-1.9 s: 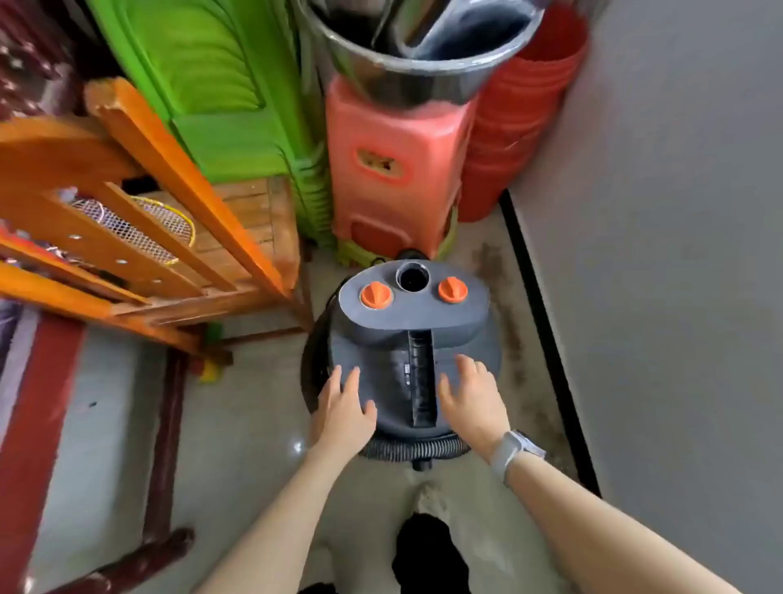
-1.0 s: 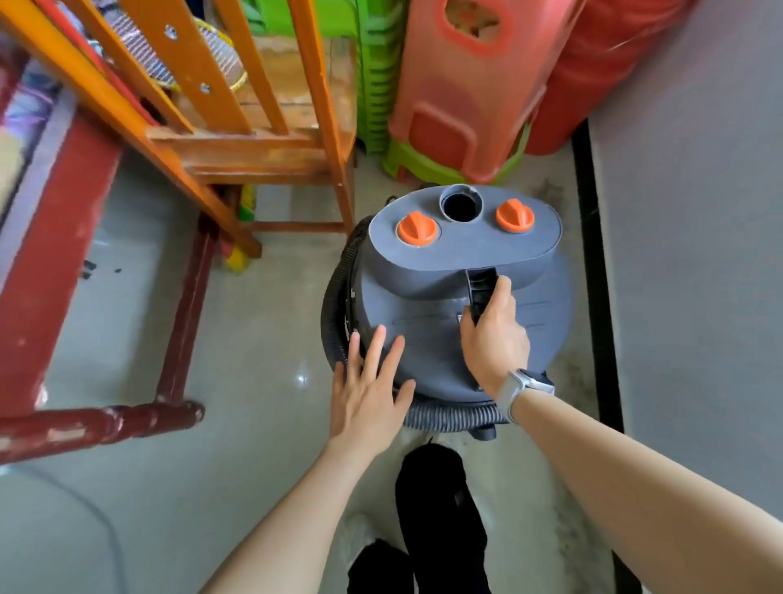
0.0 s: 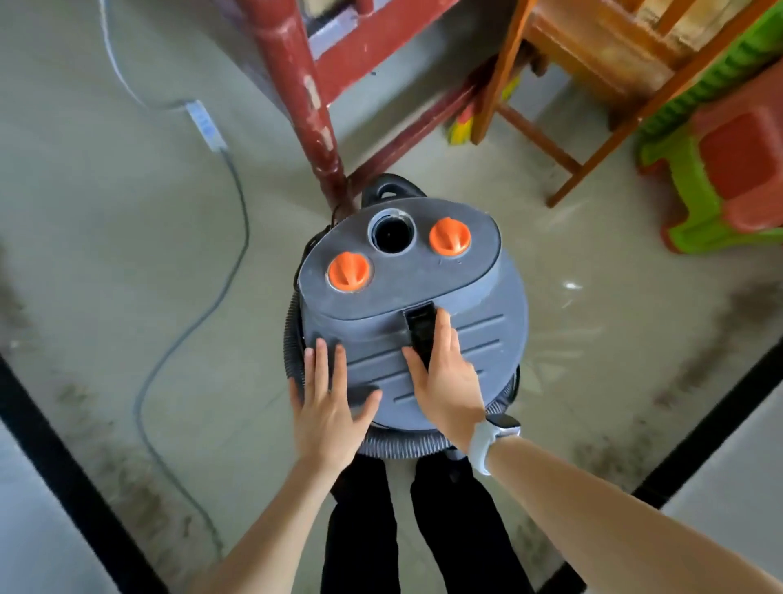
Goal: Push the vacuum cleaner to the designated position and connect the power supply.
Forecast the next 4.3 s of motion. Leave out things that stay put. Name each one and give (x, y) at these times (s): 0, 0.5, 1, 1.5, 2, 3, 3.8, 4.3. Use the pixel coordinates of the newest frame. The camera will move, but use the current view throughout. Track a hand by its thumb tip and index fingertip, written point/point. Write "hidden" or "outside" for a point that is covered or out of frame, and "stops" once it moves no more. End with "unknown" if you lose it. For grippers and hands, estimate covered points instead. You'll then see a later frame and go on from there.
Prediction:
gray canister vacuum cleaner: (410, 316) (230, 306) (114, 242) (72, 190) (34, 149) (51, 154) stops
black power cord with plug: (306, 251) (306, 251) (306, 251) (306, 251) (306, 251) (181, 143) outside outside
ribbed vacuum hose with nozzle: (398, 445) (277, 434) (201, 359) (171, 311) (144, 284) (47, 196) stops
left hand: (377, 392)/(340, 354) (202, 377)/(177, 361) (96, 315)/(43, 285) (33, 247)/outside outside (48, 211)/(33, 196) outside outside
right hand: (408, 345)/(437, 302) (198, 331)/(225, 283) (58, 246)/(80, 199) (3, 178)/(28, 135) outside (154, 164)/(137, 155) outside outside

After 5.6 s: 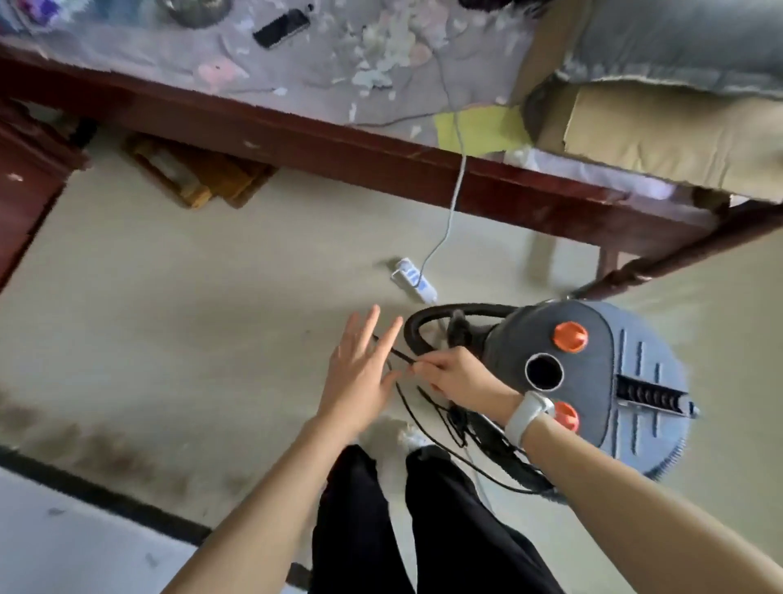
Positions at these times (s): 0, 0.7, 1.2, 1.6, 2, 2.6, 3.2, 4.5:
black power cord with plug: (422, 398) (472, 518) (466, 573) (382, 555) (309, 452) (294, 349) (348, 320) (377, 333)
left hand: (394, 363)/(393, 312) (451, 439)/(449, 438) (457, 478)/(449, 470) (416, 480)/(412, 469) (331, 411)/(331, 397) (287, 328)/(289, 329) (352, 278)/(347, 276) (375, 294)/(370, 296)
right hand: (416, 362)/(407, 375) (495, 563)/(493, 565) outside outside (285, 527)/(289, 515) (266, 361)/(294, 357) (353, 347)/(354, 352) (370, 317)/(378, 317)

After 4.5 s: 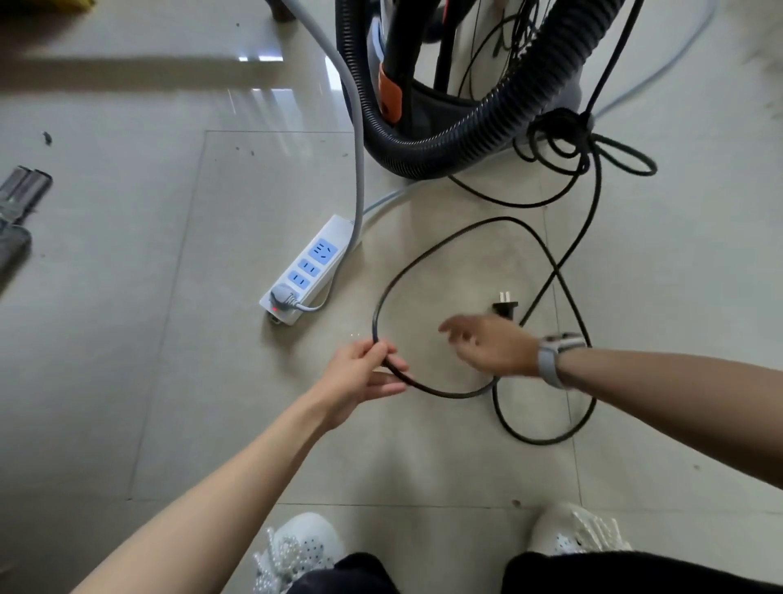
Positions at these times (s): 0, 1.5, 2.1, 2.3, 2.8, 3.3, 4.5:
black power cord with plug: (514, 269) (475, 226) (439, 213) (427, 212) (431, 211) (429, 211) (440, 216)
white power strip: (308, 269) (288, 258) (266, 296) (261, 297) (258, 299) (251, 302) (257, 300)
left hand: (385, 343)/(395, 351) (235, 278)/(249, 271) (183, 305)/(202, 293) (184, 304)/(201, 302) (177, 302)/(194, 300) (171, 303)/(189, 299) (165, 302)/(173, 292)
right hand: (449, 335)/(436, 325) (416, 266)/(416, 280) (309, 257)/(307, 249) (291, 258)/(289, 253) (284, 245)/(287, 245) (270, 269)/(268, 266) (275, 294)/(270, 276)

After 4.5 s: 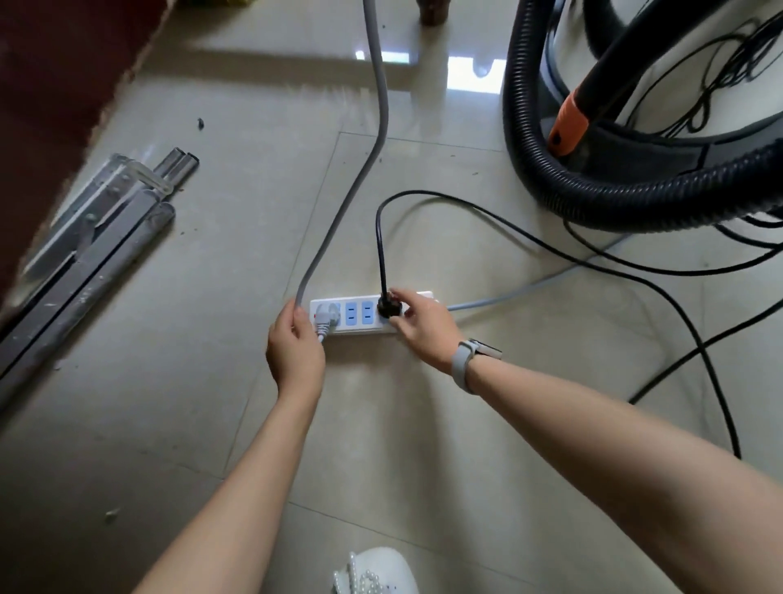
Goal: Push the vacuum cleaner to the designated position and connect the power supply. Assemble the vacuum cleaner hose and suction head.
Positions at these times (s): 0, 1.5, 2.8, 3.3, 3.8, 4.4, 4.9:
black power cord with plug: (575, 257) outside stops
ribbed vacuum hose with nozzle: (636, 202) outside hidden hidden hidden hidden hidden
white power strip: (367, 314) (386, 287) stops
left hand: (294, 308)/(299, 297) outside unknown
right hand: (393, 316)/(388, 294) outside unknown

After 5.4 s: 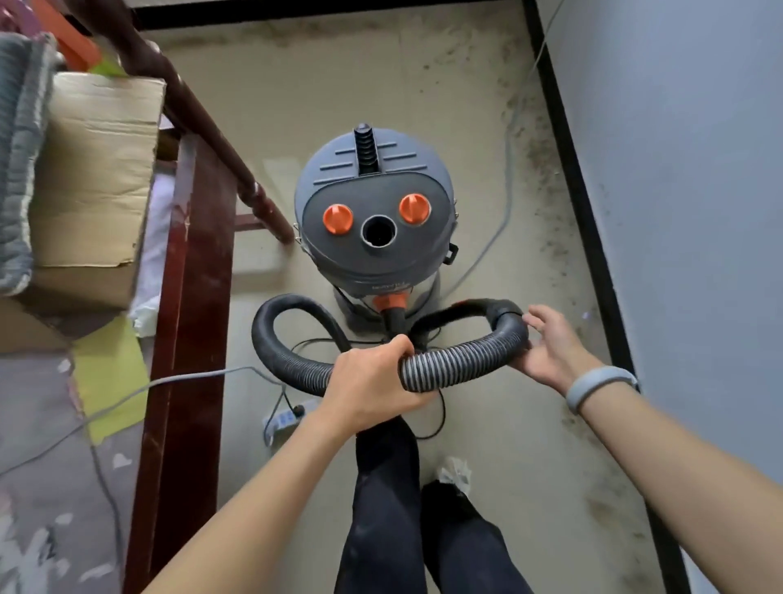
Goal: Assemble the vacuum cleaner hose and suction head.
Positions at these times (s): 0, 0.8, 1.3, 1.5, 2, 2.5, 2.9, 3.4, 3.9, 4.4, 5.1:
black power cord with plug: (434, 410) (434, 410) (434, 410) (434, 410) (425, 346) (415, 331) (396, 356) (410, 374) (398, 418) (360, 428) (312, 416)
ribbed vacuum hose with nozzle: (434, 367) (412, 490) (376, 478) (344, 480) (310, 467) (297, 450) (314, 439) (303, 444) (315, 445) (317, 443) (311, 454)
left hand: (437, 385)/(412, 355) (429, 361)/(426, 369) (420, 402)/(412, 379) (383, 439)/(390, 417) (350, 407)/(350, 405) (316, 437)/(319, 439) (338, 395)/(338, 402) (330, 373)/(332, 394) (346, 377)/(347, 397) (349, 383)/(353, 399) (305, 398)/(312, 400)
right hand: (516, 313)/(504, 317) (435, 445)/(460, 408) (459, 393)/(459, 386) (419, 346)/(436, 351) (396, 345)/(395, 328) (398, 329)/(400, 329) (379, 351)/(367, 346) (402, 384)/(396, 380) (378, 417)/(367, 416) (386, 388)/(382, 394) (316, 401)/(323, 395)

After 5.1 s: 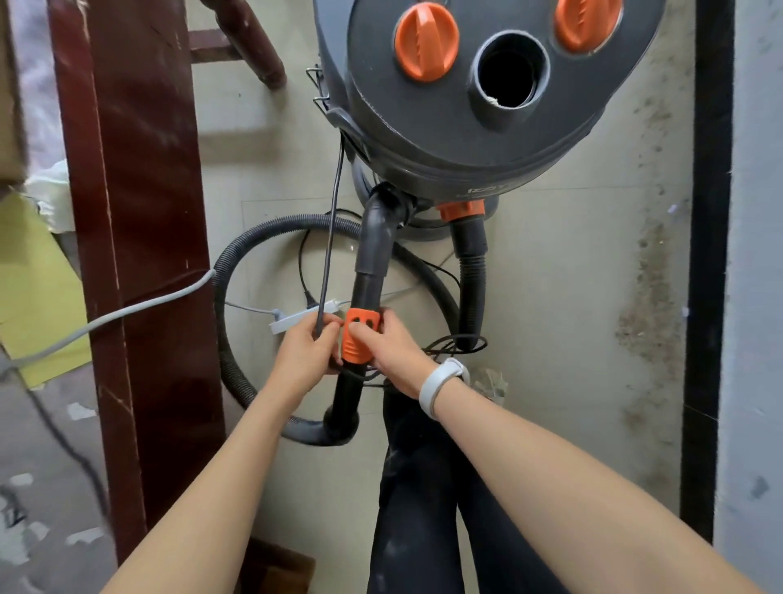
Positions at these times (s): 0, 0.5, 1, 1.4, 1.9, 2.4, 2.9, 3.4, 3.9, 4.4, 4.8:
black power cord with plug: (336, 337) (358, 384) (366, 361) (373, 318) (373, 318) (373, 318) (373, 318) (373, 318) hidden hidden hidden
ribbed vacuum hose with nozzle: (346, 398) (405, 388) (476, 355) (538, 348) (601, 342) outside outside hidden hidden hidden outside
left hand: (333, 323)/(344, 327) (346, 334)/(359, 335) (384, 374)/(368, 304) (490, 391)/(480, 341) (612, 389)/(582, 320) (781, 478)/(702, 407) outside/(732, 328) unknown
right hand: (349, 327)/(356, 316) (475, 309)/(482, 311) (706, 245)/(664, 261) (733, 198)/(713, 223) (661, 222)/(639, 239) outside outside unknown

